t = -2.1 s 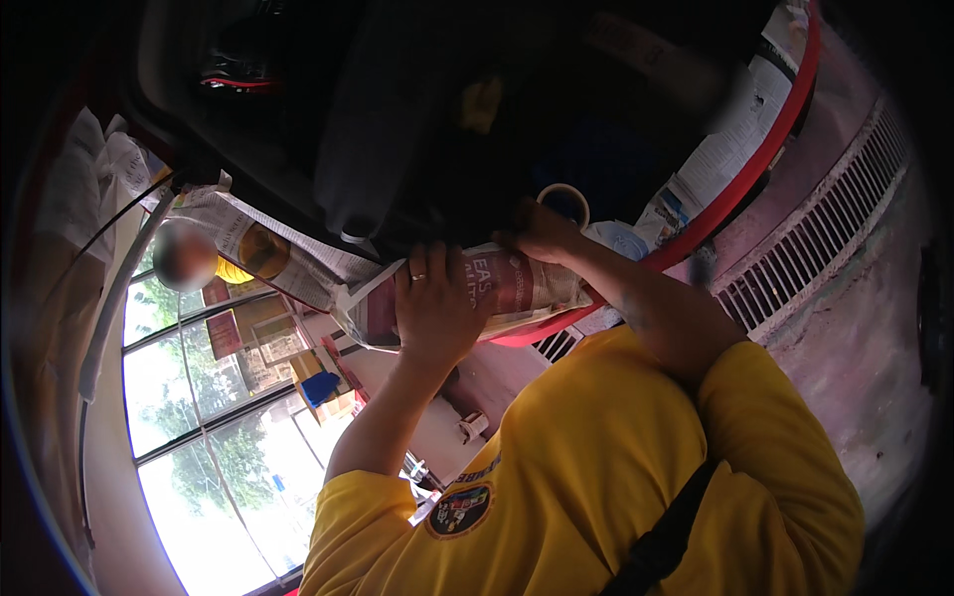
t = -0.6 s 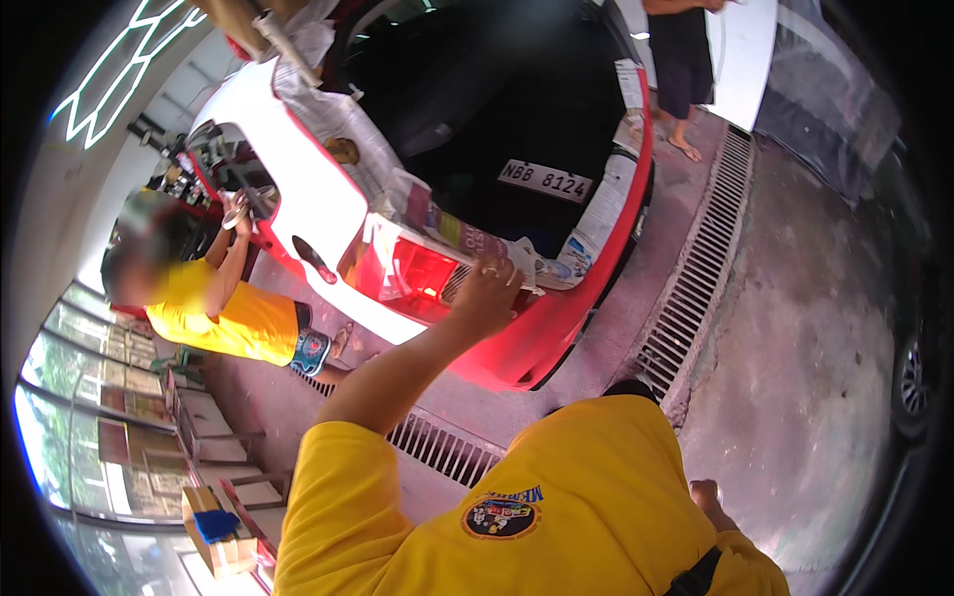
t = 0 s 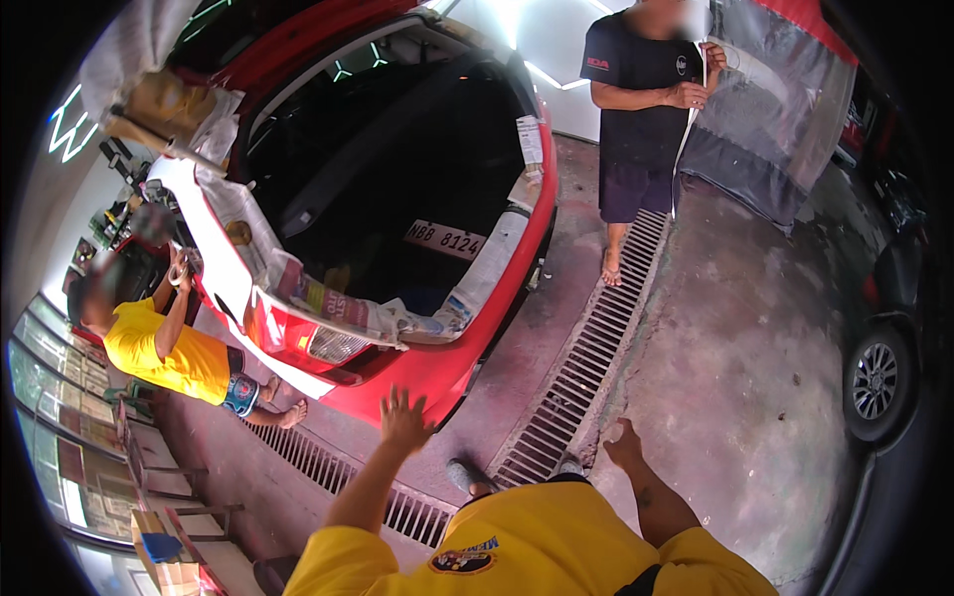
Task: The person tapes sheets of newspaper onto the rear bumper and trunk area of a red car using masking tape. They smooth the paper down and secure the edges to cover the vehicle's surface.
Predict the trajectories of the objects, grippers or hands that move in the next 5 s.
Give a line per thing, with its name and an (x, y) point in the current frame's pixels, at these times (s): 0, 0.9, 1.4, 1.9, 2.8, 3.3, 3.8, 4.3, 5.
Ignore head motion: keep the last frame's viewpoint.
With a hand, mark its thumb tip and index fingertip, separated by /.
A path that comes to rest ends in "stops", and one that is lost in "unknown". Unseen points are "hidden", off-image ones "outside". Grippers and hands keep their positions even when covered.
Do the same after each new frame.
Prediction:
masking tape roll: (613, 434) (588, 481) (492, 485) (354, 455) (224, 390) (188, 367) hidden hidden hidden
right hand: (606, 444)/(622, 421) (585, 489)/(582, 458) (485, 505)/(469, 481) (327, 465)/(326, 448) (255, 436)/(259, 434) (173, 372)/(176, 371) (165, 368)/(167, 367) (136, 347)/(137, 345) (117, 348)/(120, 343)

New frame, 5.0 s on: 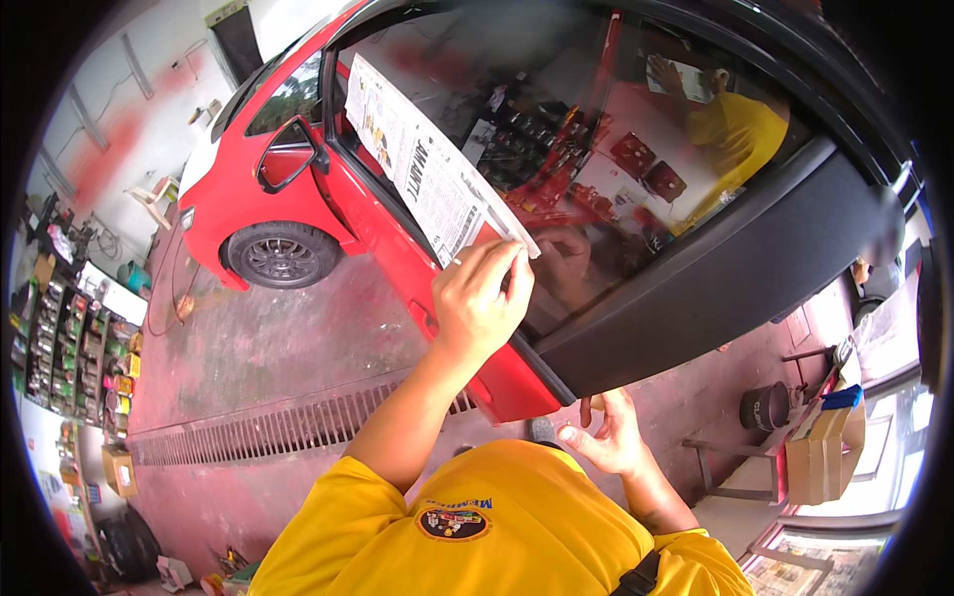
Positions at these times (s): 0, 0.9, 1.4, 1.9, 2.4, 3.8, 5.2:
masking tape roll: hidden (592, 404) (618, 387) (757, 479) (806, 487) (870, 382) (851, 224)
newspaper sheet with red sports banner: (426, 167) (283, 199) (654, 565) (776, 571) (858, 476) (869, 363) (865, 243)
left hand: (519, 256)/(519, 244) (252, 292)/(263, 271) outside (788, 590)/outside (834, 451)/(827, 455) (836, 340)/(834, 342) (847, 238)/(838, 221)
right hand: (555, 439)/(573, 384) (554, 426)/(573, 367) (581, 411)/(610, 349) (769, 530)/(758, 506) (809, 518)/(789, 508) (865, 381)/(863, 385) (845, 224)/(847, 226)

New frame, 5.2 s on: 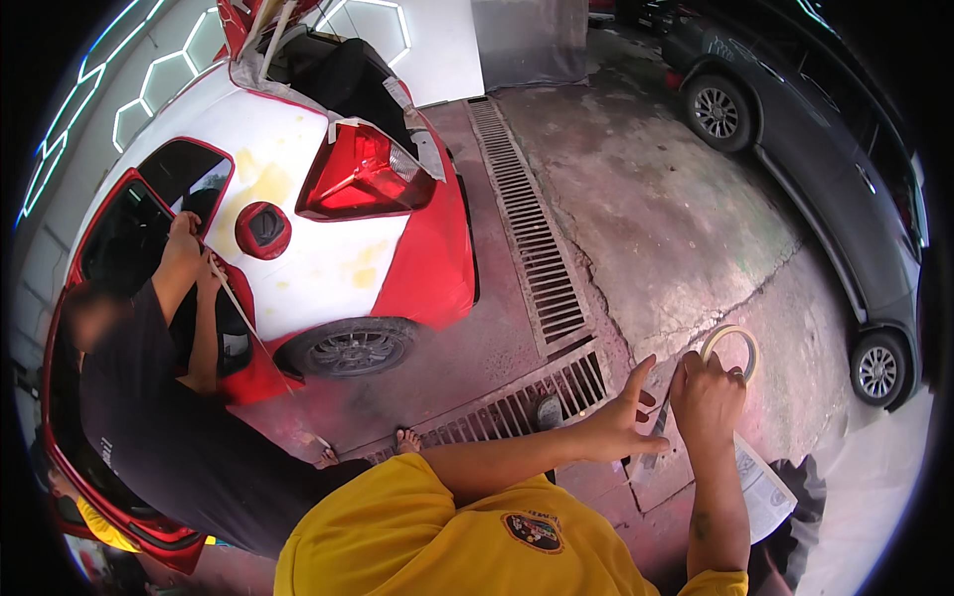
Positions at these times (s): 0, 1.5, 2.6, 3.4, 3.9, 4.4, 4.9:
masking tape roll: (729, 356) (573, 64) hidden (407, 55) (394, 44) (378, 31) hidden
newspaper sheet with red sports banner: (745, 489) (544, 61) (426, 55) (412, 47) (406, 36) (365, 60) (357, 55)
left hand: (661, 444)/(651, 357) (524, 51)/(524, 47) (453, 63)/(436, 58) (399, 45)/(397, 45) (389, 21)/(387, 16) (418, 90)/(414, 95) (399, 87)/(396, 94)
right hand: (687, 365)/(693, 374) (572, 74)/(575, 72) (427, 43)/(428, 47) (404, 59)/(399, 66) (384, 38)/(378, 41) (390, 34)/(387, 38) (356, 38)/(349, 41)

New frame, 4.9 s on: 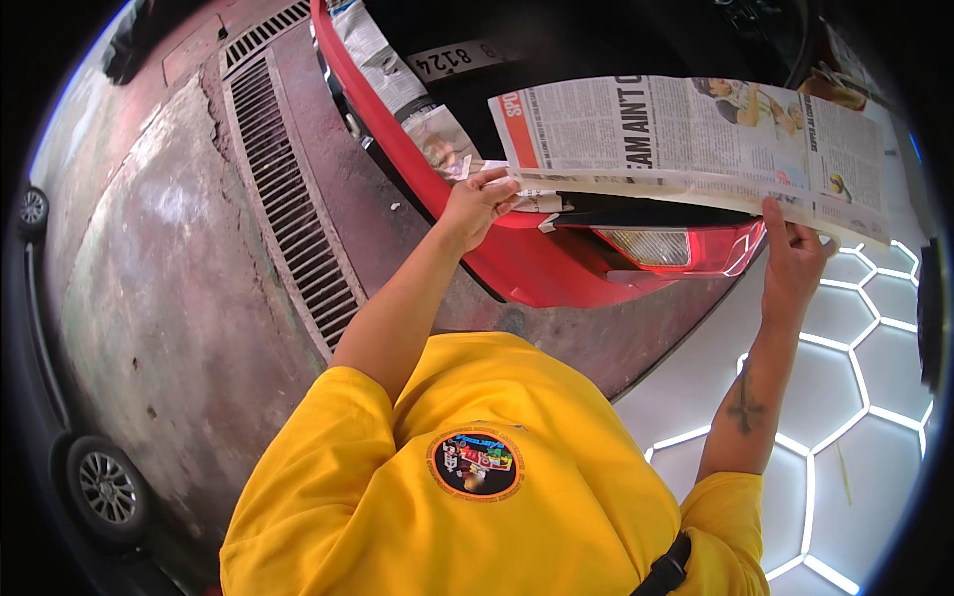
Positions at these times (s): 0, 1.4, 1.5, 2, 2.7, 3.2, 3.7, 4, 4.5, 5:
masking tape roll: hidden (826, 243) (823, 251) (828, 254) (831, 244) (821, 258) (815, 262) (805, 229) (811, 249) (816, 265)
newspaper sheet with red sports banner: (693, 142) (703, 167) (703, 175) (697, 178) (699, 170) (674, 168) (668, 170) (661, 147) (719, 151) (703, 153)
left hand: (511, 178)/(511, 169) (536, 218)/(532, 212) (518, 223)/(514, 217) (543, 233)/(538, 223) (552, 232)/(549, 234) (520, 222)/(522, 219) (510, 219)/(513, 219) (485, 214)/(488, 213) (372, 270)/(373, 267) (325, 276)/(334, 284)
right hand: (766, 201)/(769, 201) (762, 199)/(777, 203) (763, 210)/(779, 216) (773, 217)/(785, 221) (770, 203)/(785, 210) (781, 210)/(787, 215) (800, 217)/(792, 209) (782, 180)/(767, 181) (839, 196)/(828, 201) (798, 204)/(801, 204)

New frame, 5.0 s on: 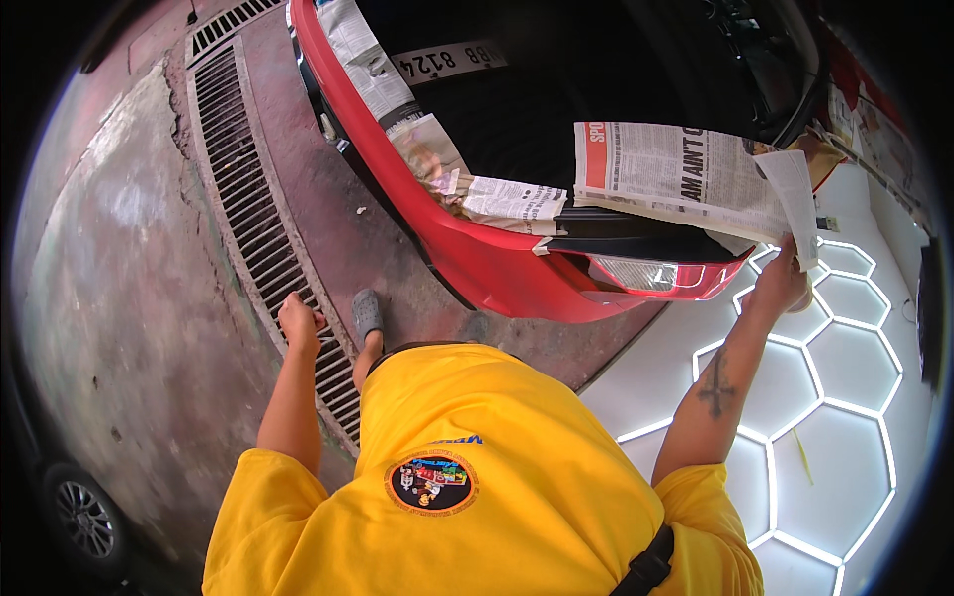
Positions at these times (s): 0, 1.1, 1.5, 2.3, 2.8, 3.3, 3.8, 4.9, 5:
masking tape roll: (801, 294) (801, 300) hidden hidden (772, 287) (772, 280) (774, 283) (791, 291) (792, 292)
newspaper sheet with red sports banner: (701, 179) (710, 185) (727, 191) (680, 207) (657, 210) (655, 206) (653, 209) stops
left hand: (295, 293)/(306, 301) (398, 250)/(397, 257) (580, 207)/(583, 215) (532, 216)/(532, 218) (534, 240)/(523, 229) (532, 245)/(522, 230) (533, 245)/(522, 230) (544, 259)/(548, 246) (544, 260)/(547, 247)
right hand: (790, 237)/(790, 235) (774, 261)/(780, 249) (806, 269)/(808, 258) (776, 268)/(760, 249) (741, 257)/(738, 253) (738, 248)/(737, 242) (742, 252)/(740, 246) (742, 260)/(748, 261) (745, 262)/(749, 265)

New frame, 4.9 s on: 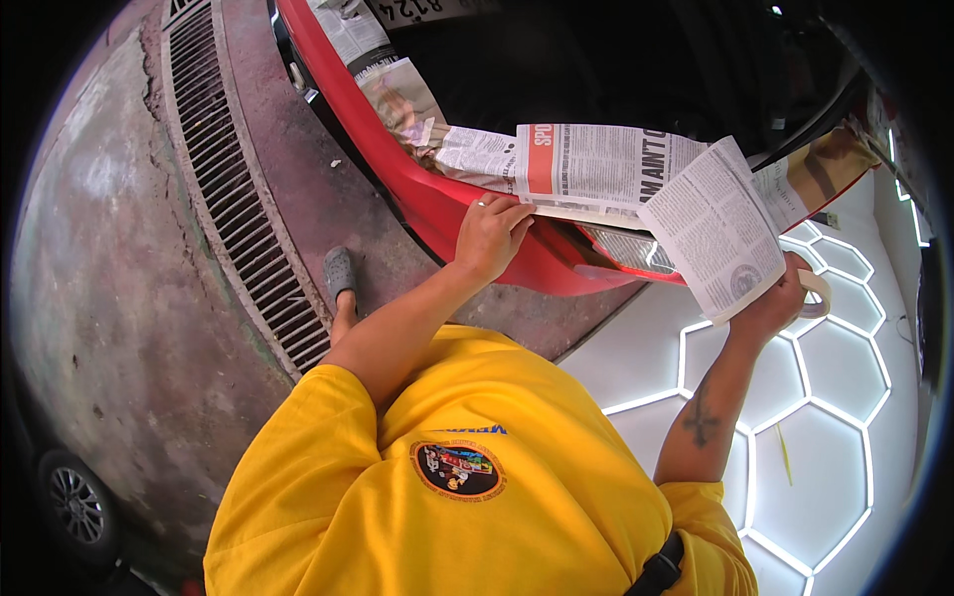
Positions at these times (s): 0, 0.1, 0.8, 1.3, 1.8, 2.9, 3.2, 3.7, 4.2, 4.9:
masking tape roll: (808, 295) (808, 296) (795, 293) (798, 287) (790, 302) (795, 251) (788, 222) (785, 233) (776, 229) (774, 226)
newspaper sheet with red sports banner: (656, 182) (656, 183) (656, 186) (655, 190) (653, 193) (646, 200) (652, 182) (658, 225) (671, 198) (675, 194)
left hand: (527, 223)/(532, 208) (527, 223)/(531, 210) (543, 256)/(541, 208) (545, 255)/(545, 209) (547, 253)/(552, 206) (551, 273)/(569, 211) (570, 259)/(596, 206) (623, 279)/(641, 260) (634, 260)/(648, 223) (639, 266)/(675, 216)
right hand: (757, 250)/(763, 252) (760, 253)/(764, 257) (752, 255)/(757, 255) (751, 248)/(758, 247) (743, 263)/(749, 260) (744, 231)/(747, 226) (732, 214)/(738, 227) (733, 231)/(730, 221) (733, 219)/(733, 229) (729, 224)/(730, 226)

